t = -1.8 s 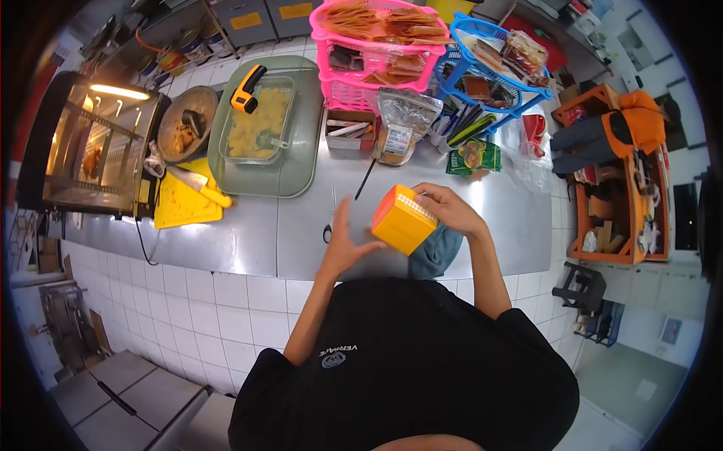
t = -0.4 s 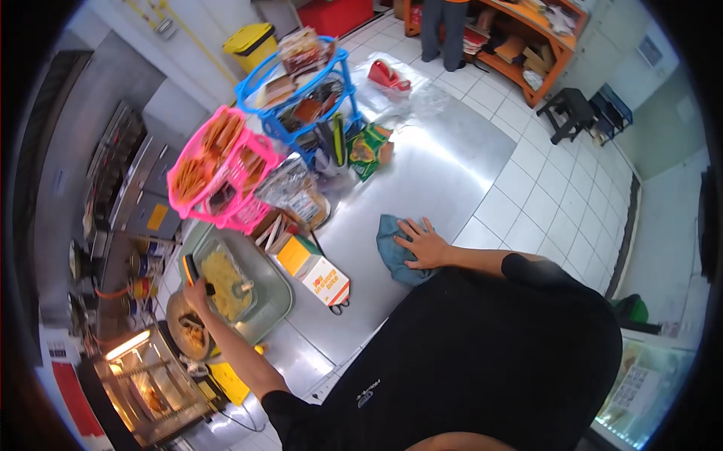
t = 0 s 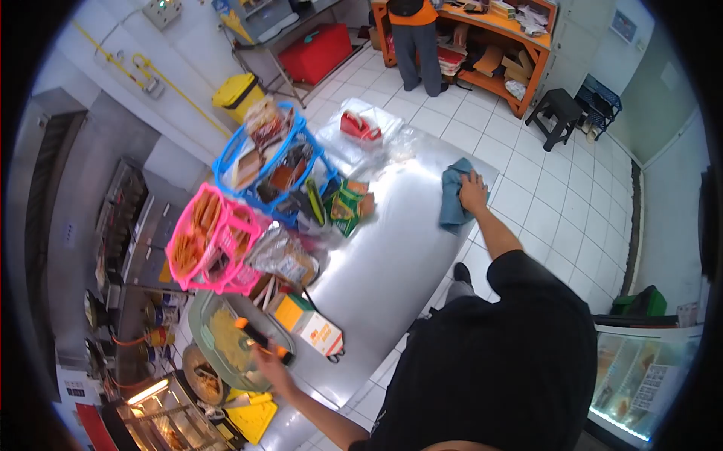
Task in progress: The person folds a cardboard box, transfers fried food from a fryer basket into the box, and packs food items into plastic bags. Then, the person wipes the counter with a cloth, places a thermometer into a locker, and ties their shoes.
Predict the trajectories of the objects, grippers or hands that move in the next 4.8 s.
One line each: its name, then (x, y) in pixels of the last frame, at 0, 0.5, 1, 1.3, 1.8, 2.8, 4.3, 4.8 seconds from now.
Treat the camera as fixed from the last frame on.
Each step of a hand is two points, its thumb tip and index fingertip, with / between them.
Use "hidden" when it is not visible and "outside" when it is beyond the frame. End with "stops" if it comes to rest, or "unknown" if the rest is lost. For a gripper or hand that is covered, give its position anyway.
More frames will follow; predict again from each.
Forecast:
orange and black infrared thermometer: (262, 341) (449, 201) (544, 156) (560, 157) (583, 173) (599, 122) (598, 20) (598, 16)
blue-gray wiping cloth: (456, 195) (433, 212) (428, 223) stops
gray metal locker door: hidden hidden (589, 12) (589, 12) (589, 12) (589, 10) (617, 37) (617, 37)
left hand: (272, 341)/(262, 337) (455, 216)/(438, 206) (541, 164)/(543, 151) (542, 130)/(534, 124) (569, 92)/(564, 92) (571, 11)/(570, 15) (590, 32)/(590, 35) (585, 32)/(585, 33)
right hand: (462, 193)/(462, 179) (451, 208)/(441, 202) (542, 171)/(539, 171) (561, 169)/(564, 173) (580, 178)/(581, 184) (596, 122)/(598, 129) (593, 19)/(597, 21) (606, 64)/(605, 64)

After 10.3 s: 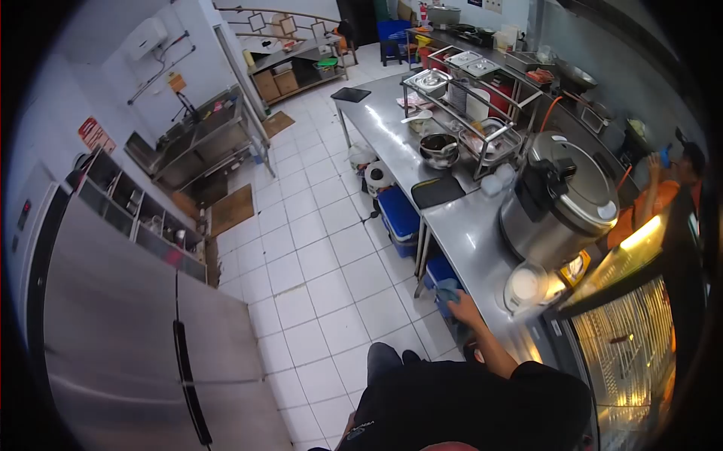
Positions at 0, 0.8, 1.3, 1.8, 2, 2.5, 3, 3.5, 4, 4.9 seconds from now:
blue-gray wiping cloth: (448, 295) (390, 143) (395, 134) (383, 126) (386, 125) (381, 128) (381, 128) hidden hidden hidden
left hand: (365, 408)/(364, 407) (294, 205)/(294, 205) (268, 213)/(270, 216) (253, 150)/(254, 152) (260, 153)/(262, 155) (256, 106)/(269, 107) (269, 139)/(267, 145) (274, 121)/(272, 128) (273, 92)/(272, 96) (286, 76)/(284, 79)
right hand: (448, 304)/(456, 291) (381, 138)/(389, 129) (379, 123)/(387, 118) (365, 110)/(374, 109) (362, 106)/(370, 103) (312, 177)/(314, 181) (314, 144)/(318, 147) (311, 101)/(315, 102) (305, 94)/(308, 96) (313, 73)/(315, 73)

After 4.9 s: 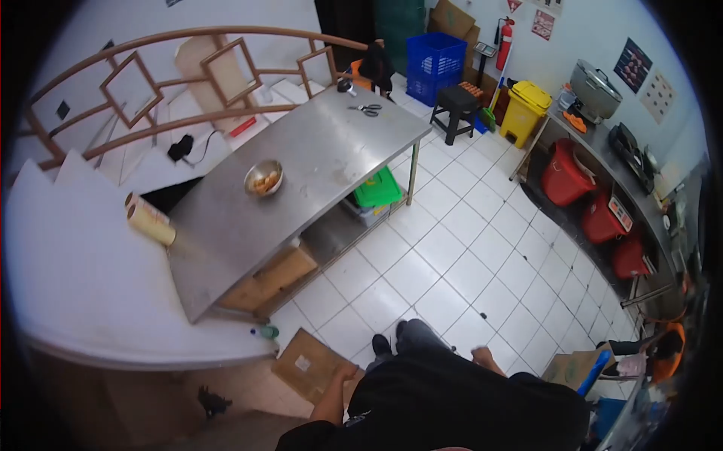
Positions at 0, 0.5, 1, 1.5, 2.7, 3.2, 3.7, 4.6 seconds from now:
left hand: (361, 363)/(355, 369) (383, 253)/(376, 258) (439, 188)/(433, 190) (463, 140)/(460, 142) (464, 60)/(460, 63) (464, 85)/(453, 88) (460, 65)/(457, 67) (463, 81)/(461, 82)
right hand: (467, 363)/(471, 357) (459, 279)/(464, 279) (491, 191)/(492, 194) (497, 184)/(499, 186) (493, 99)/(493, 103) (515, 117)/(514, 121) (493, 101)/(493, 104) (470, 84)/(470, 84)

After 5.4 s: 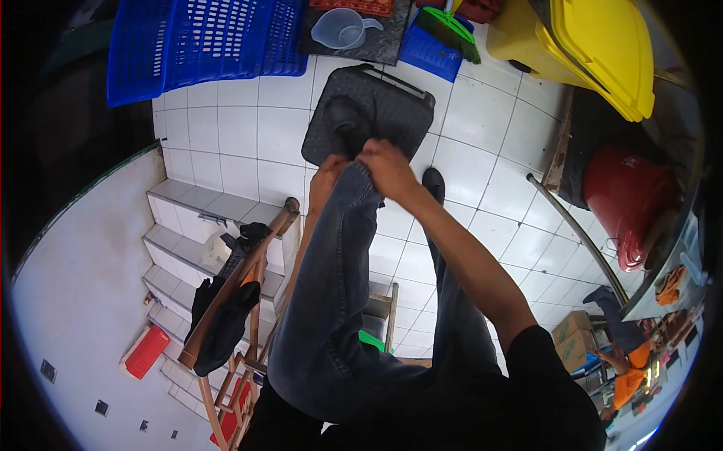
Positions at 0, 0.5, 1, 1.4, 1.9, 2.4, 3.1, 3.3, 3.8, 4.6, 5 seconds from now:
left hand: (349, 176)/(352, 164) (351, 180)/(354, 169) (357, 180)/(360, 168) (361, 173)/(366, 161) (359, 155)/(370, 143) (343, 168)/(334, 169) (350, 174)/(343, 181) (350, 171)/(344, 178) (350, 163)/(347, 171) (348, 154)/(349, 162) (350, 151)/(351, 159)
right hand: (371, 166)/(364, 162) (356, 172)/(358, 171) (370, 172)/(362, 167) (385, 177)/(377, 169) (376, 156)/(381, 144) (384, 164)/(391, 160) (380, 168)/(378, 156) (372, 169)/(372, 165) (385, 147)/(386, 155) (369, 149)/(369, 149) (371, 153)/(370, 154)

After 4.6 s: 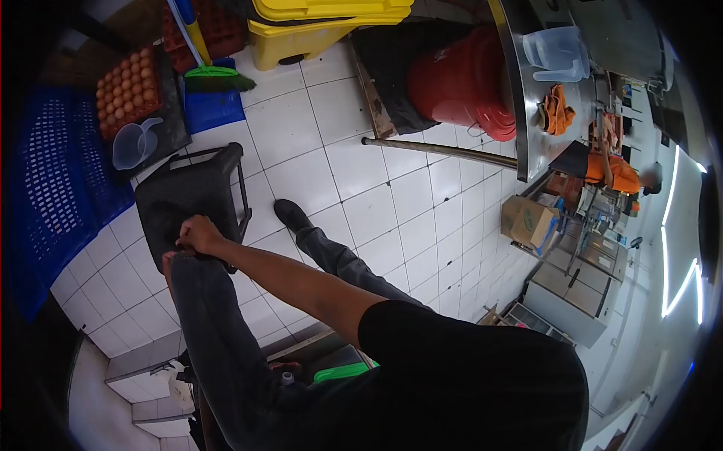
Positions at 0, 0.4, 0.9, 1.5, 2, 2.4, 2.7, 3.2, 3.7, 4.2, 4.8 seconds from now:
left hand: (183, 250)/(189, 255) (183, 246)/(189, 251) (181, 246)/(188, 250) (184, 242)/(191, 243) (182, 250)/(184, 254) (254, 343)/(257, 344) (292, 386)/(298, 385) (160, 421)/(163, 414) (154, 405)/(160, 399) (169, 432)/(171, 422) (148, 439)/(143, 432)
right hand: (181, 238)/(182, 238) (183, 241)/(185, 241) (186, 249)/(185, 250) (190, 242)/(181, 241) (195, 221)/(199, 222) (269, 190)/(278, 181) (366, 157)/(369, 154) (161, 366)/(163, 358) (99, 356)/(98, 348) (96, 436)/(95, 433) outside

